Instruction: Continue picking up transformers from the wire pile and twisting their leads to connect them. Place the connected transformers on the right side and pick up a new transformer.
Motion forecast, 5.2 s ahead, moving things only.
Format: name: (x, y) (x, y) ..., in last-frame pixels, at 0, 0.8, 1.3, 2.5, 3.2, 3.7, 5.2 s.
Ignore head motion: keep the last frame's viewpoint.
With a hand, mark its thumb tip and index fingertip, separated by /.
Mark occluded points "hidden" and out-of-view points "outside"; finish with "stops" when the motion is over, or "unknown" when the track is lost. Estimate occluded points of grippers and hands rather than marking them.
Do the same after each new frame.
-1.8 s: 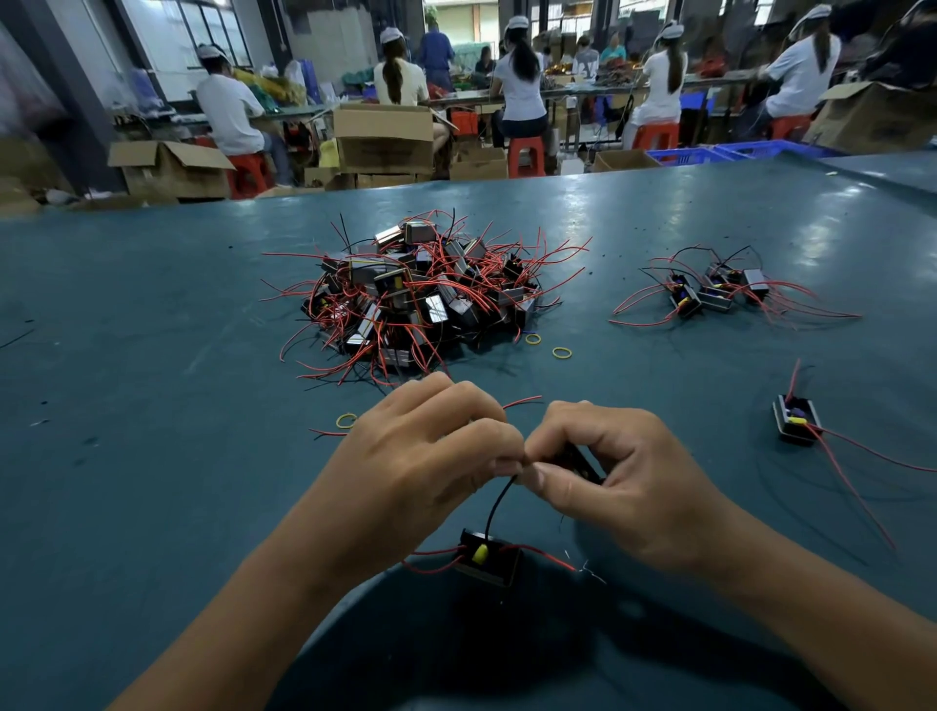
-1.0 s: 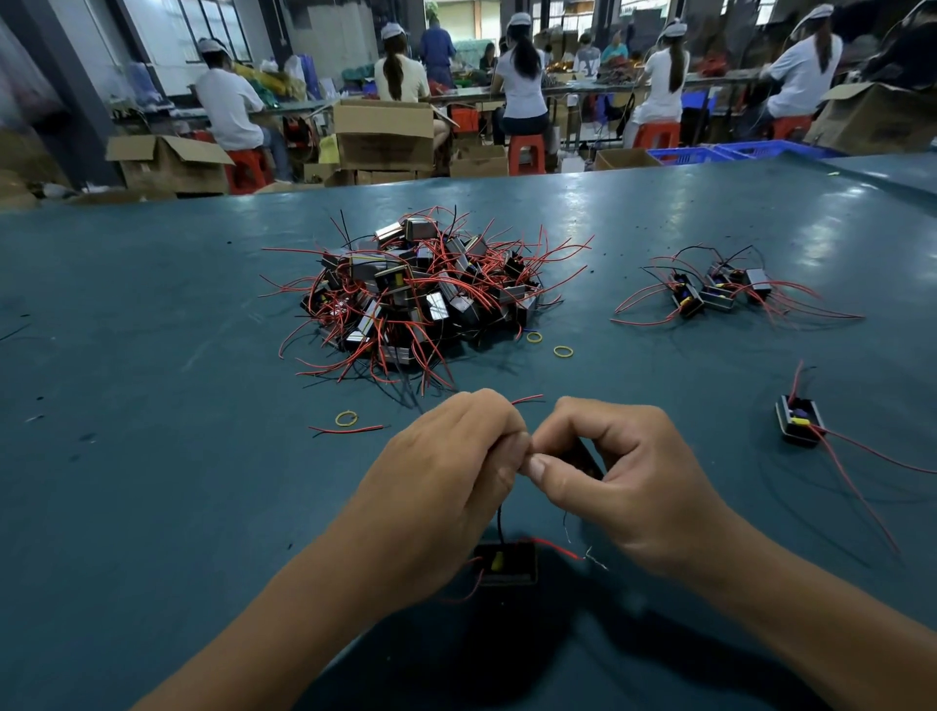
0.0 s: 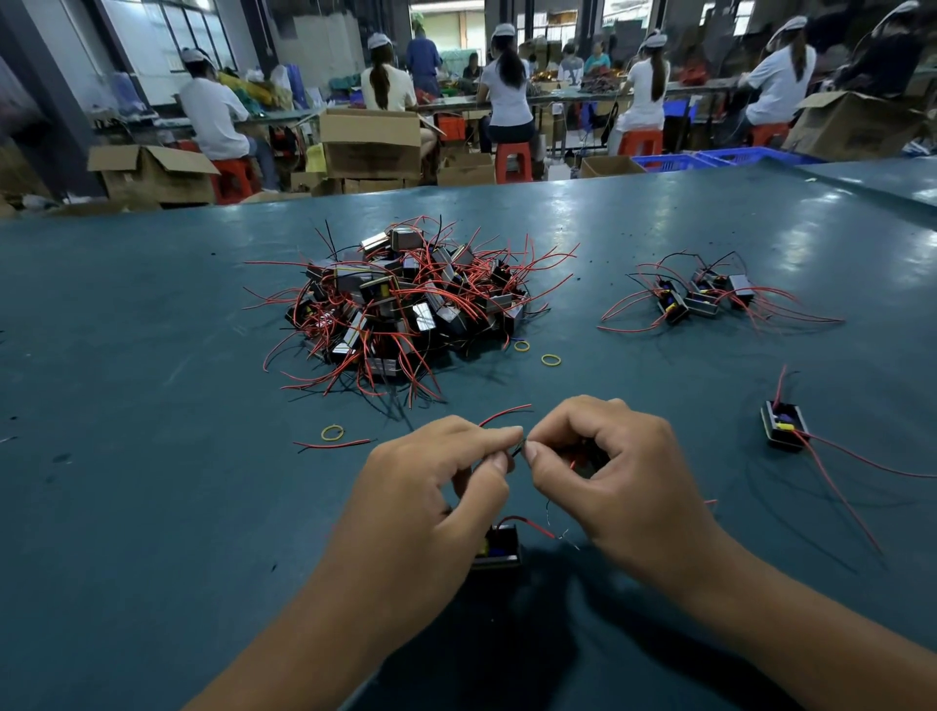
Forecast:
black transformer with red and black leads: (496, 547) (489, 550) (490, 547) (443, 519) (477, 462) (498, 465) hidden
black transformer with red and black leads: (589, 456) (590, 465) (580, 486) (585, 492) (569, 445) (545, 445) hidden
left hand: (499, 455)/(532, 436) (513, 468)/(516, 473) (495, 472)/(507, 460) (492, 505)/(475, 456) (476, 466)/(468, 466) (512, 475)/(498, 472) (471, 430)/(473, 415)
right hand: (527, 451)/(535, 468) (518, 460)/(522, 469) (527, 446)/(544, 438) (562, 466)/(555, 415) (555, 454)/(571, 437) (520, 462)/(531, 431) (634, 231)/(682, 221)

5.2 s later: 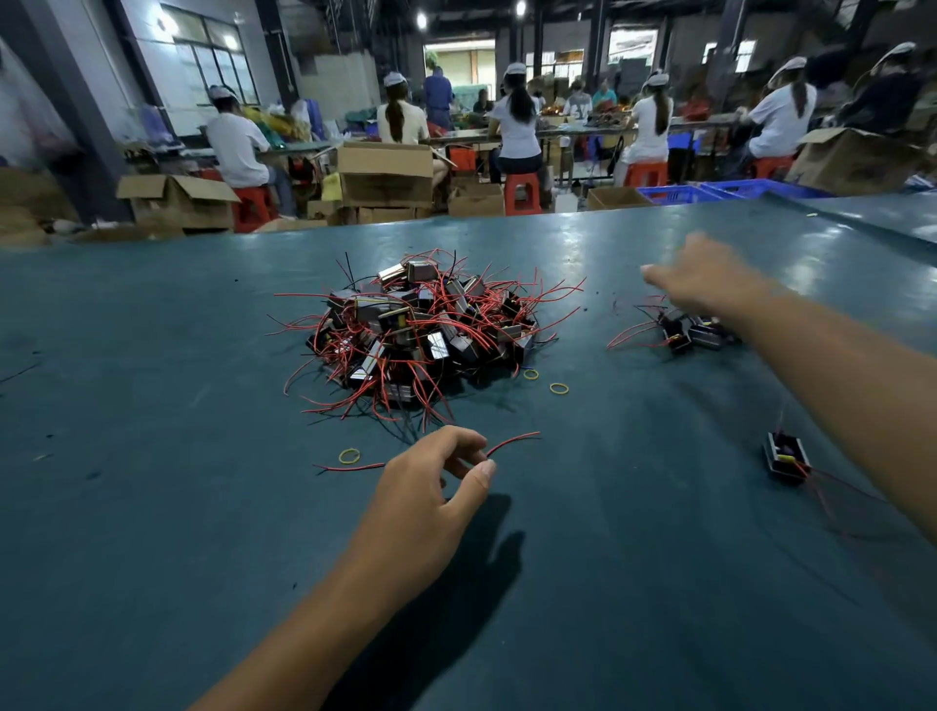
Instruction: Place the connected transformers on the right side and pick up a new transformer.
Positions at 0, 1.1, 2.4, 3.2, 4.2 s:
black transformer with red and black leads: hidden (449, 277) (517, 475) (493, 471) (511, 506)
left hand: (490, 462)/(492, 447) (467, 458)/(472, 462) (510, 468)/(528, 471) (497, 470)/(513, 446) (513, 482)/(535, 494)
right hand: (642, 273)/(687, 263) (453, 281)/(463, 288) (524, 455)/(504, 497) (514, 466)/(500, 462) (533, 454)/(527, 468)

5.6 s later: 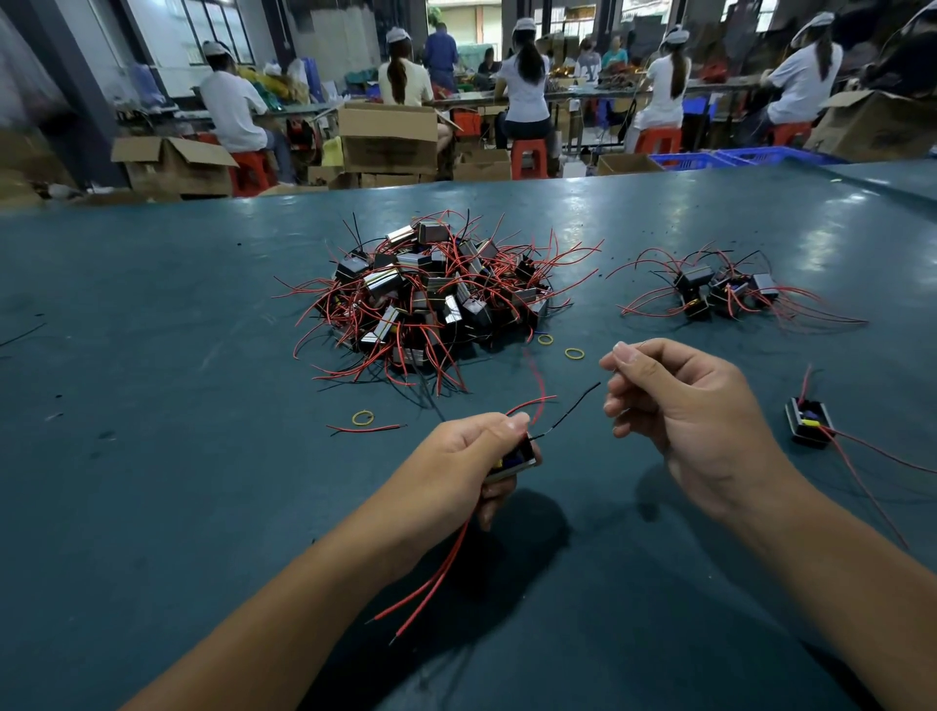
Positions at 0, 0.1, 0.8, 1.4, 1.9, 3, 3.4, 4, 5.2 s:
black transformer with red and black leads: (511, 459) (514, 462) (475, 434) (446, 463) (448, 447) stops
black transformer with red and black leads: hidden hidden hidden hidden hidden (403, 244) (404, 232) (470, 241) (554, 413)
left hand: (533, 407)/(534, 468) (534, 424)/(534, 471) (477, 405)/(494, 428) (452, 455)/(454, 450) (330, 356)/(348, 350) (418, 251)/(394, 248) (428, 216)/(416, 219) (490, 257)/(472, 237) (568, 454)/(568, 358)
right hand: (619, 347)/(605, 366) (620, 349)/(606, 364) (646, 332)/(626, 342) (591, 380)/(575, 395) (584, 384)/(573, 402) (563, 389)/(558, 417) (562, 391)/(557, 420) (567, 386)/(559, 416) (579, 388)/(546, 401)

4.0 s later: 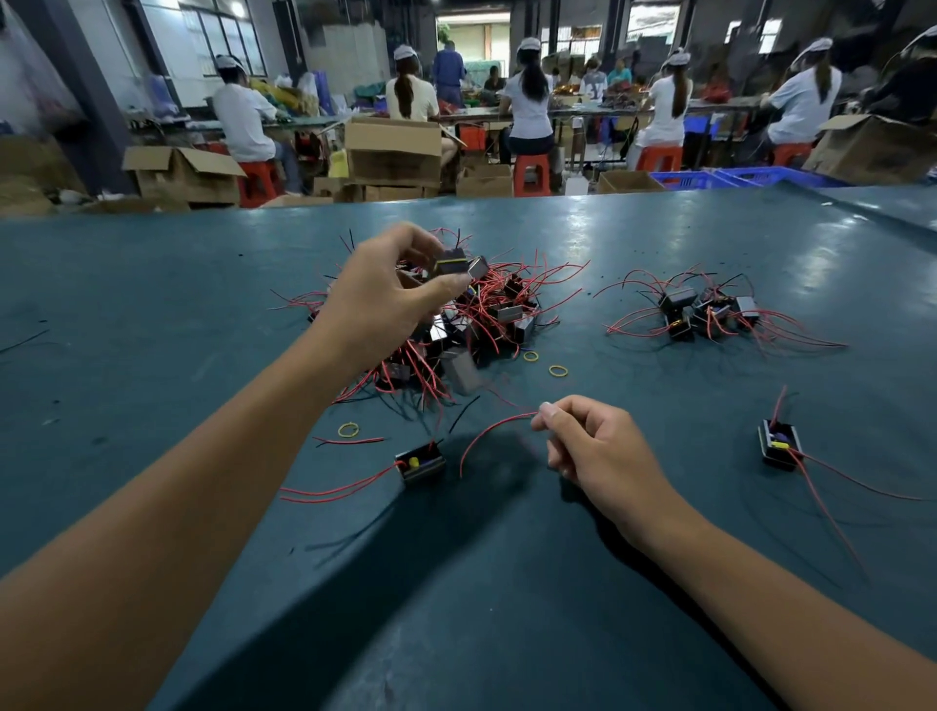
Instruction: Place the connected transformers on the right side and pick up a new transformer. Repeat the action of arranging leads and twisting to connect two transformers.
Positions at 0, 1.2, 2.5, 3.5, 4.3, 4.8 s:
black transformer with red and black leads: (449, 265) (523, 432) (519, 422) (519, 480) stops
left hand: (469, 280)/(453, 261) (535, 472)/(537, 380) (479, 420)/(471, 420) (474, 473)/(486, 472) (493, 467)/(497, 467) (487, 473)/(492, 476)
right hand: (543, 405)/(535, 434) (545, 409)/(517, 420) (511, 433)/(530, 430) (519, 460)/(547, 493) (527, 456)/(522, 484) (522, 479)/(532, 480)

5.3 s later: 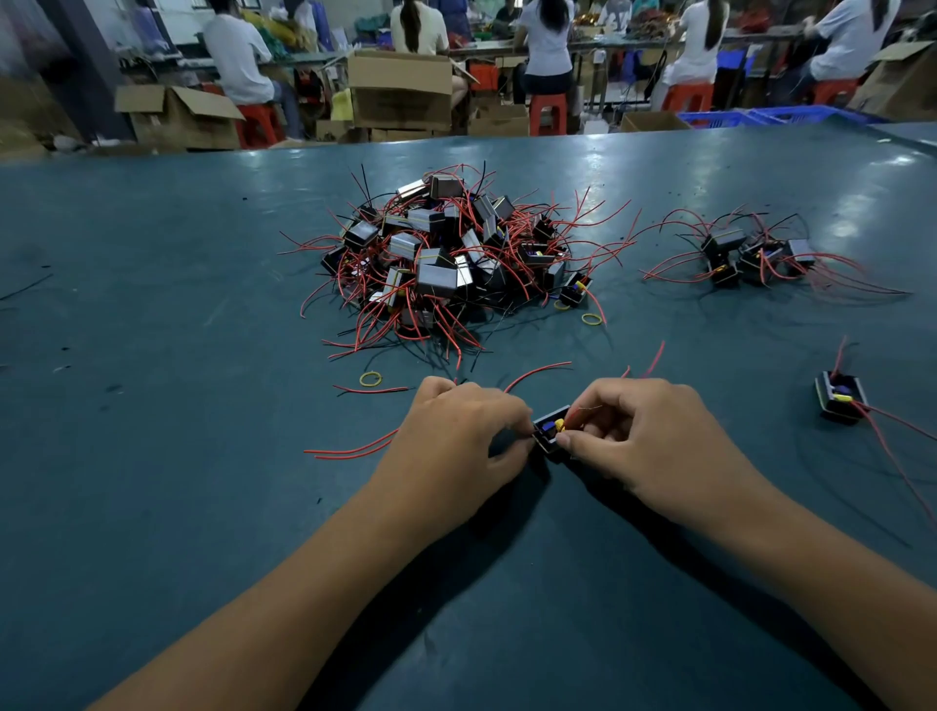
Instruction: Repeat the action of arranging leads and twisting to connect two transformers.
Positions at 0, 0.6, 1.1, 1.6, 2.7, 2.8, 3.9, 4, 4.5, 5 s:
black transformer with red and black leads: (438, 405) (438, 405) (438, 405) (438, 405) hidden hidden hidden (439, 391) (445, 443) (432, 456)
black transformer with red and black leads: (553, 431) (539, 433) (547, 433) (557, 410) (560, 402) (560, 402) (555, 411) (558, 416) (597, 418) (598, 419)
left hand: (528, 436)/(526, 435) (548, 445)/(530, 426) (534, 433)/(534, 428) (542, 442)/(536, 430) (537, 431)/(546, 426) (540, 428)/(544, 426) (501, 387)/(499, 370) (469, 373)/(459, 358) (465, 454)/(458, 430) (477, 422)/(469, 429)
right hand: (557, 439)/(572, 438) (544, 435)/(543, 439) (546, 451)/(559, 449) (562, 436)/(562, 432) (580, 438)/(563, 417) (584, 441)/(566, 419) (576, 431)/(558, 410) (579, 433)/(538, 390) (580, 441)/(573, 400) (549, 423)/(537, 385)

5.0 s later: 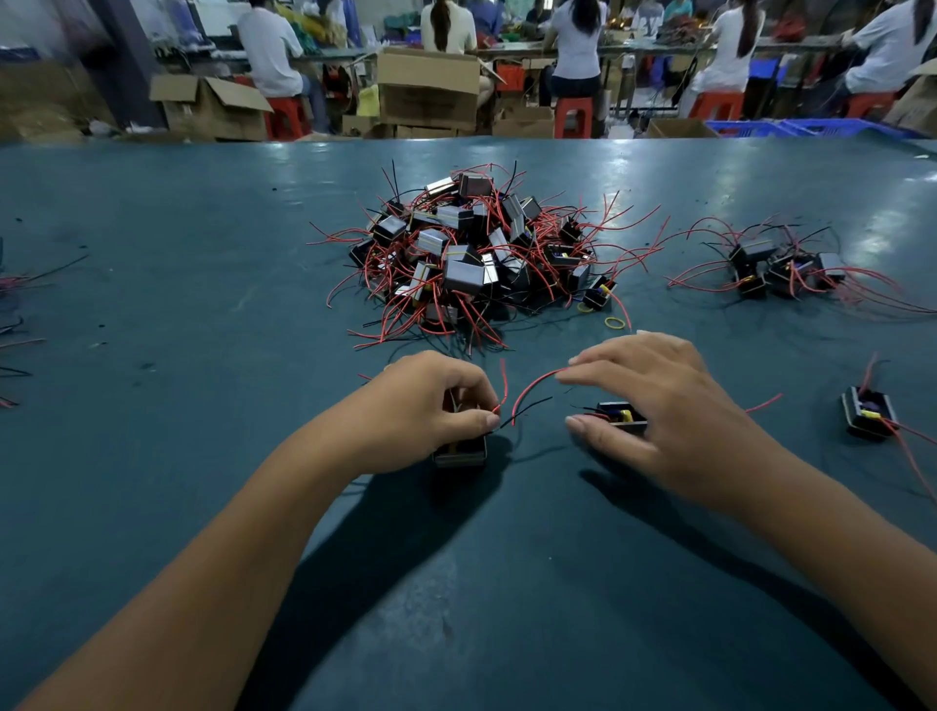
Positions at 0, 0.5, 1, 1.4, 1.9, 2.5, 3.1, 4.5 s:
black transformer with red and black leads: (461, 444) (463, 458) (471, 454) (473, 453) (479, 440) (482, 420) (523, 426) (523, 410)
left hand: (500, 416)/(492, 423) (511, 451)/(517, 442) (500, 442)/(490, 433) (502, 434)/(526, 441) (512, 445)/(545, 433) (505, 434)/(518, 430) (579, 438)/(563, 429) (577, 412)/(570, 411)
right hand: (573, 420)/(561, 383) (567, 408)/(574, 408) (605, 372)/(605, 374) (633, 360)/(632, 369) (561, 411)/(565, 420) (572, 414)/(572, 403) (573, 423)/(574, 413) (573, 424)/(577, 424)

